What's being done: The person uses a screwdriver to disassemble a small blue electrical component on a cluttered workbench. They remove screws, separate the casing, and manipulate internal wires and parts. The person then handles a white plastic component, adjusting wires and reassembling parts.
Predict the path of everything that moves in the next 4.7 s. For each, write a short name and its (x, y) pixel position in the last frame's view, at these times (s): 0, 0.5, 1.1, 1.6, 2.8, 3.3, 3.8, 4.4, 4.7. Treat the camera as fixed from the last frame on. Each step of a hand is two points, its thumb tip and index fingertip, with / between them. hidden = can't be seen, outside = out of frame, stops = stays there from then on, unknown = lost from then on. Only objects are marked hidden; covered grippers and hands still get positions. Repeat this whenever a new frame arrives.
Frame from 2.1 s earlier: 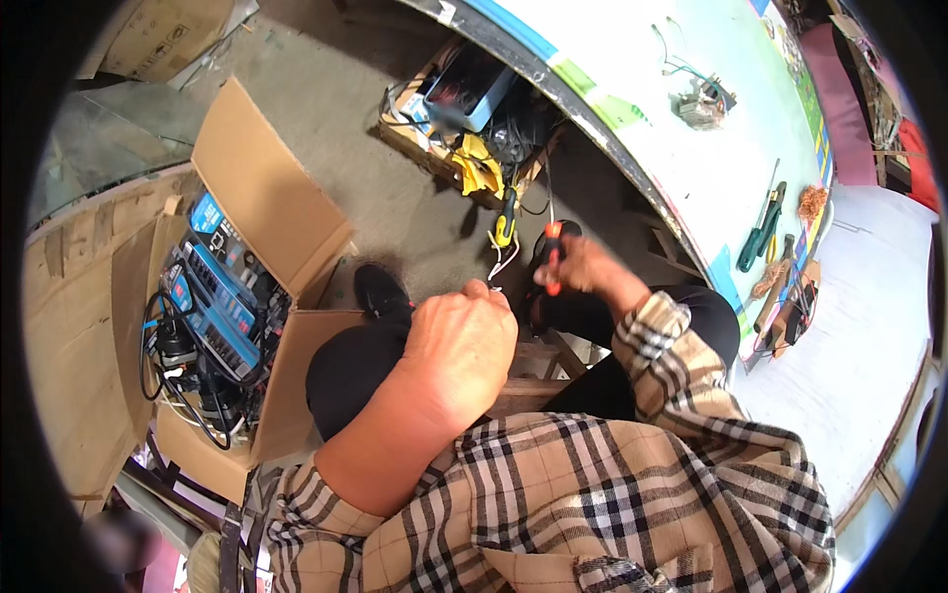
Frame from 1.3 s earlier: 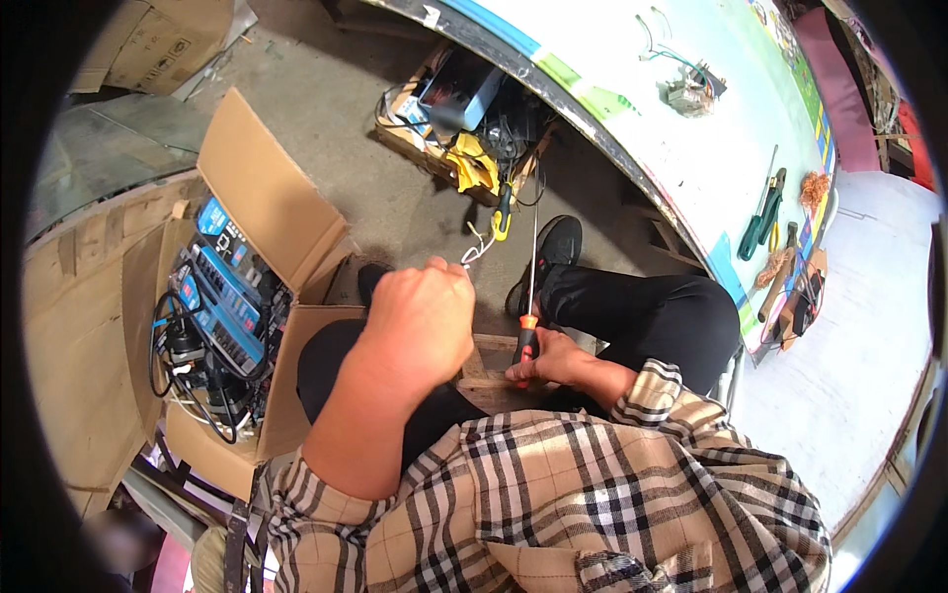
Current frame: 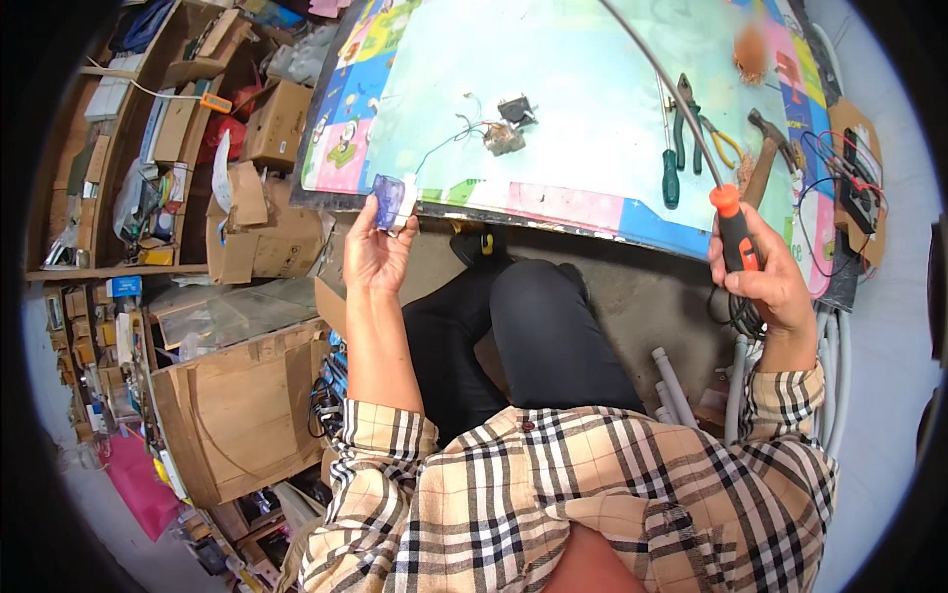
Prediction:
long screwdriver with orange and black handle: (705, 151) (619, 117) (634, 100) (653, 136) (636, 140) (623, 138) (617, 147) (620, 151) (622, 158)
blue and white electrical component with wires: (393, 202) (480, 116) (479, 115) (494, 117) (480, 118) (459, 117) stops
left hand: (369, 196)/(385, 188) (474, 128)/(474, 97) (474, 112)/(468, 99) (492, 114)/(483, 101) (479, 116)/(471, 103) (465, 121)/(451, 102) stops
right hand: (734, 284)/(712, 219) (707, 218)/(713, 191) (830, 121)/(818, 114) (833, 168)/(816, 168) (823, 173)/(810, 181) (811, 174)/(791, 180) (799, 183)/(784, 199) (775, 228)/(794, 196) (779, 206)/(771, 220)

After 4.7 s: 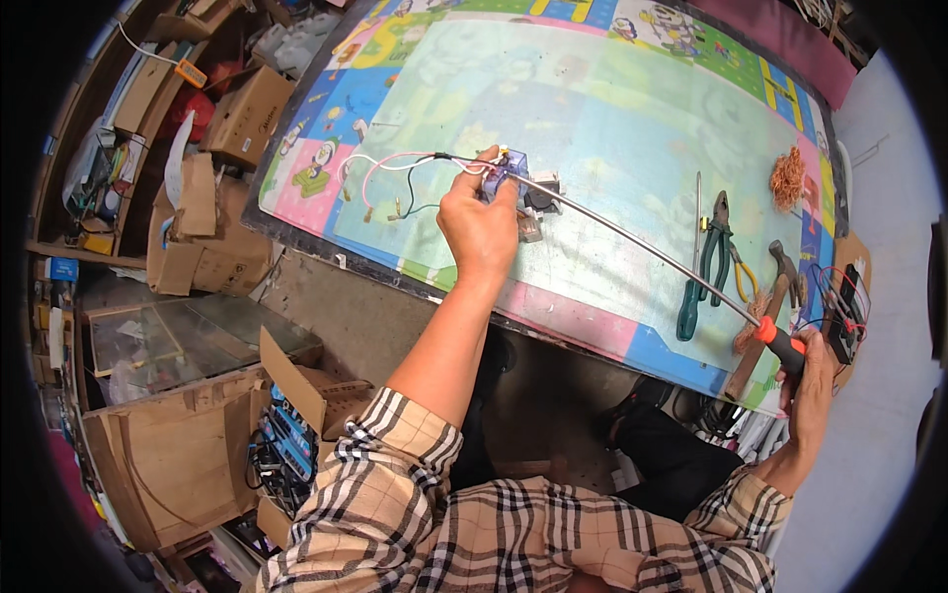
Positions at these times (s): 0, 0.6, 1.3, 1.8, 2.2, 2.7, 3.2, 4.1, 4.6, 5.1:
long screwdriver with orange and black handle: (667, 258) (701, 262) (697, 268) (708, 262) (703, 267) (673, 307) (695, 309) (683, 333) (682, 327) (681, 325)
blue and white electrical component with wires: (507, 173) (528, 185) (531, 189) (533, 191) (527, 189) (531, 197) (575, 225) (572, 226) (570, 228) (565, 220)
left hand: (510, 182)/(496, 151) (531, 194)/(517, 164) (534, 198)/(520, 165) (533, 200)/(521, 166) (527, 201)/(517, 167) (533, 207)/(527, 175) (576, 234)/(577, 200) (573, 238)/(576, 204) (569, 236)/(566, 195) (566, 236)/(549, 183)
right hand: (806, 339)/(790, 343) (843, 355)/(840, 311) (831, 339)/(825, 314) (845, 352)/(844, 309) (834, 355)/(836, 310) (742, 373)/(732, 364) (685, 306)/(683, 301) (640, 296)/(648, 299) (637, 282)/(640, 281) (621, 274)/(626, 279)

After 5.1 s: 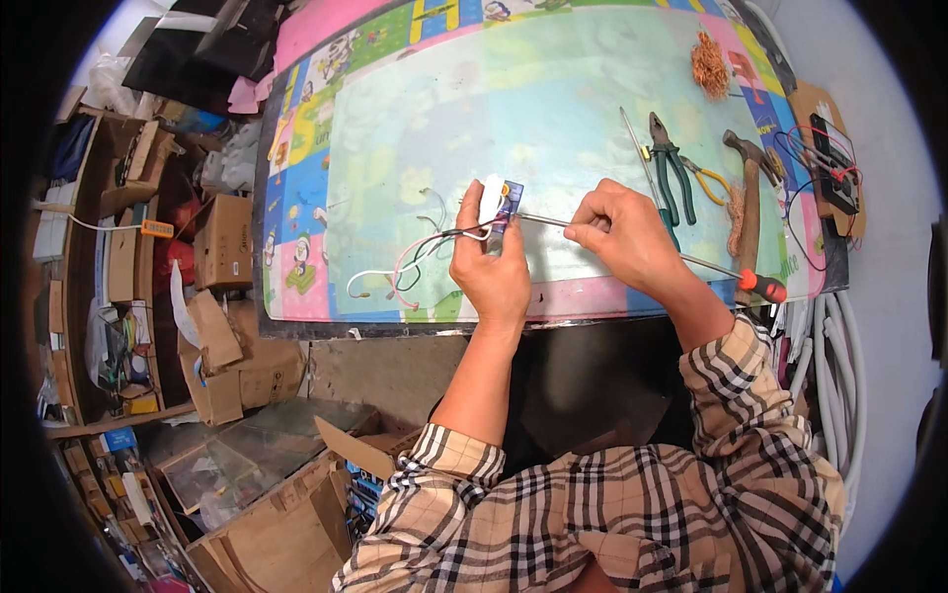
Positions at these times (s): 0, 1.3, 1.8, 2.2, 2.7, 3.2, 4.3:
long screwdriver with orange and black handle: (655, 248) (596, 246) (569, 214) (671, 272) (580, 180) (603, 227) (551, 245)
blue and white electrical component with wires: (502, 209) (499, 211) (500, 217) (452, 219) (478, 213) (437, 217) (418, 219)
left hand: (510, 221)/(472, 185) (508, 225)/(476, 193) (517, 227)/(486, 200) (440, 219)/(438, 212) (470, 212)/(469, 200) (434, 217)/(415, 201) (437, 230)/(396, 200)
right hand: (573, 230)/(583, 231) (537, 227)/(545, 228) (550, 215)/(553, 214) (670, 129)/(649, 140) (595, 193)/(586, 194) (583, 231)/(573, 213) (570, 250)/(561, 264)

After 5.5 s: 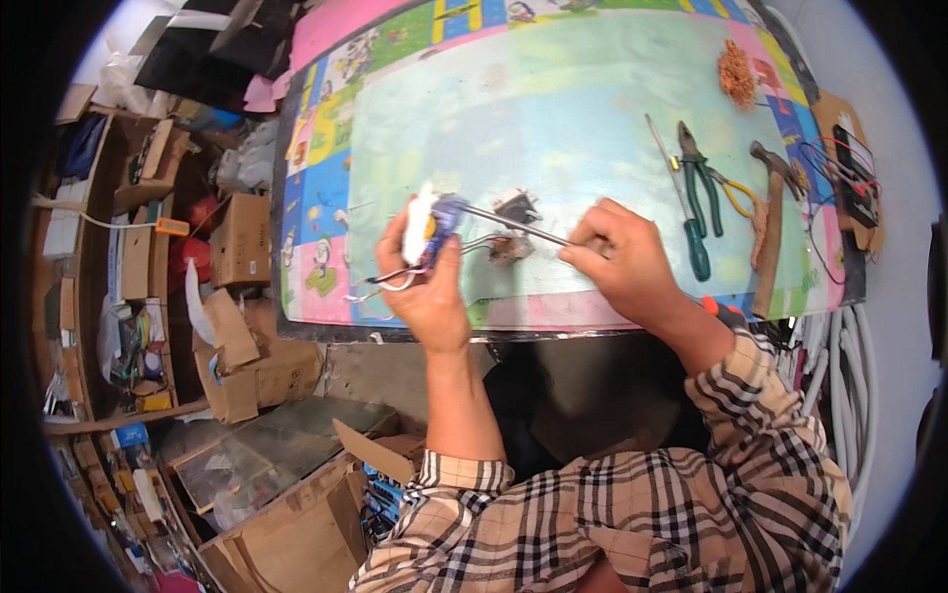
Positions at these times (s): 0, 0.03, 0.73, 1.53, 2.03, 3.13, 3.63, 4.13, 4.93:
long screwdriver with orange and black handle: (585, 252) (590, 247) (563, 232) (567, 248) (551, 272) (565, 249) (631, 167) (595, 187) (520, 214)
blue and white electrical component with wires: (432, 228) (420, 227) (410, 231) (396, 228) (397, 238) (369, 254) (367, 250) (364, 250) (389, 236)
small round metal motor with wires: (508, 248) (508, 248) (489, 295) (503, 310) stops
left hand: (445, 241)/(396, 214) (437, 242)/(387, 216) (430, 241)/(377, 212) (377, 232)/(377, 211) (379, 241)/(385, 224) (362, 259)/(353, 241) (377, 252)/(341, 244) (376, 254)/(338, 244) (399, 248)/(347, 235)
right hand: (563, 254)/(574, 251) (559, 249)/(569, 245) (557, 238)/(550, 223) (542, 256)/(535, 237) (528, 281)/(528, 273) (701, 235)/(678, 202) (863, 158)/(834, 142) (865, 181)/(829, 158) (703, 207)/(687, 218)

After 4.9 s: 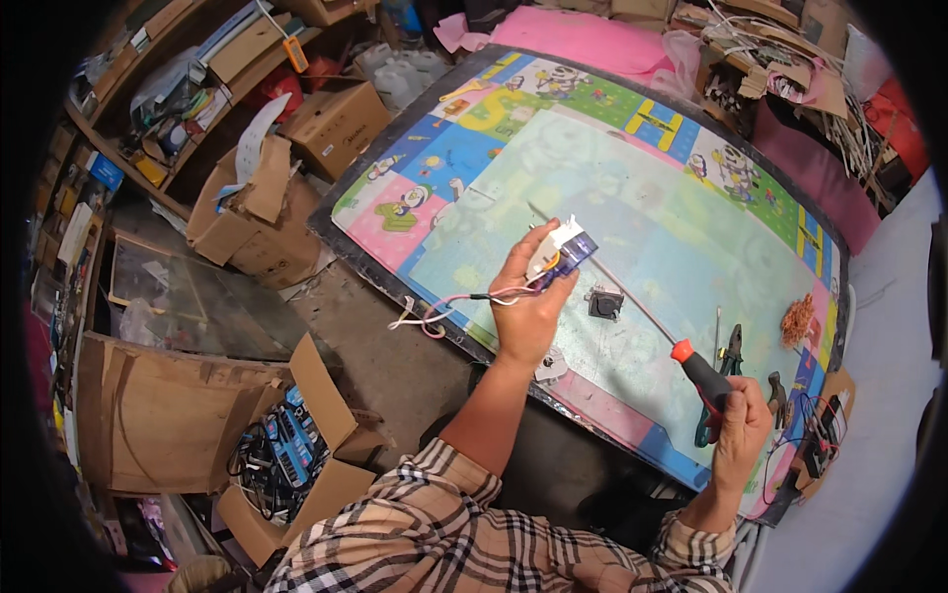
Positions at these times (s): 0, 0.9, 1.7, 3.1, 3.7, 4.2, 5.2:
long screwdriver with orange and black handle: (646, 313) (718, 374) (701, 357) (665, 342) (678, 346) (653, 333) (633, 329)
blue and white electrical component with wires: (561, 252) (560, 265) (508, 244) (470, 239) (487, 240) (490, 242) (474, 244)
left hand: (560, 266)/(529, 220) (563, 263)/(546, 238) (510, 246)/(489, 219) (481, 239)/(447, 228) (499, 244)/(463, 228) (510, 249)/(467, 226) (505, 254)/(455, 230)
right hand: (756, 386)/(738, 388) (782, 384)/(791, 385) (829, 449)/(835, 420) (801, 417)/(792, 412) (812, 423)/(809, 404) (770, 402)/(754, 395) (711, 401)/(713, 386)

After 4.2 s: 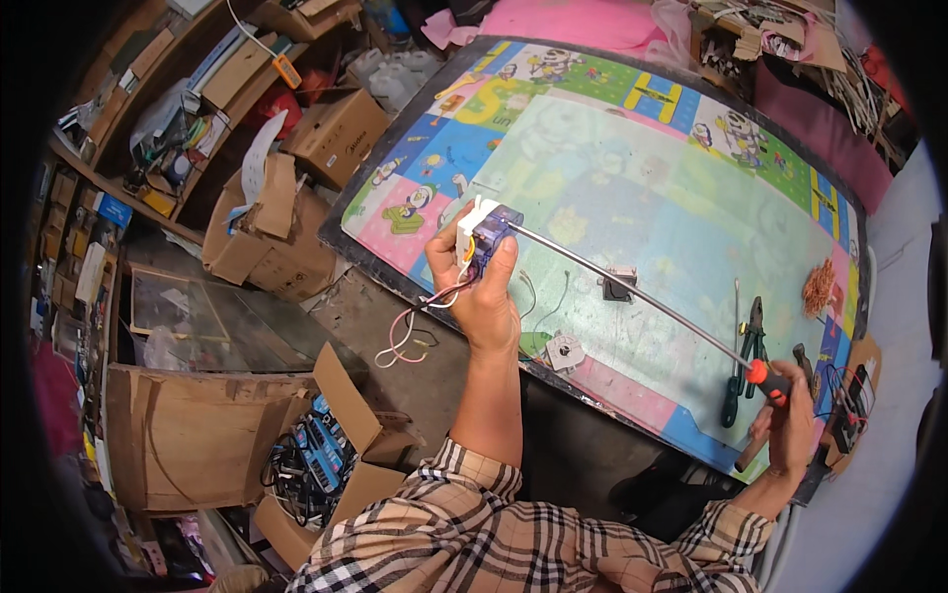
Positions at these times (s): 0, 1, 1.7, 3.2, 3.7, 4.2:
long screwdriver with orange and black handle: (670, 313) (649, 310) (642, 339) (625, 350) (614, 357) (630, 347)
blue and white electrical component with wires: (487, 236) (470, 240) (525, 242) (526, 247) (519, 244) (529, 247)
left hand: (508, 241)/(463, 222) (503, 247)/(450, 228) (551, 253)/(514, 220) (549, 262)/(512, 222) (544, 258)/(506, 222) (553, 264)/(519, 224)
right hand: (794, 380)/(777, 372) (733, 381)/(735, 364) (678, 380)/(669, 383) (660, 397)/(657, 388) (647, 405)/(642, 393) (661, 386)/(665, 381)

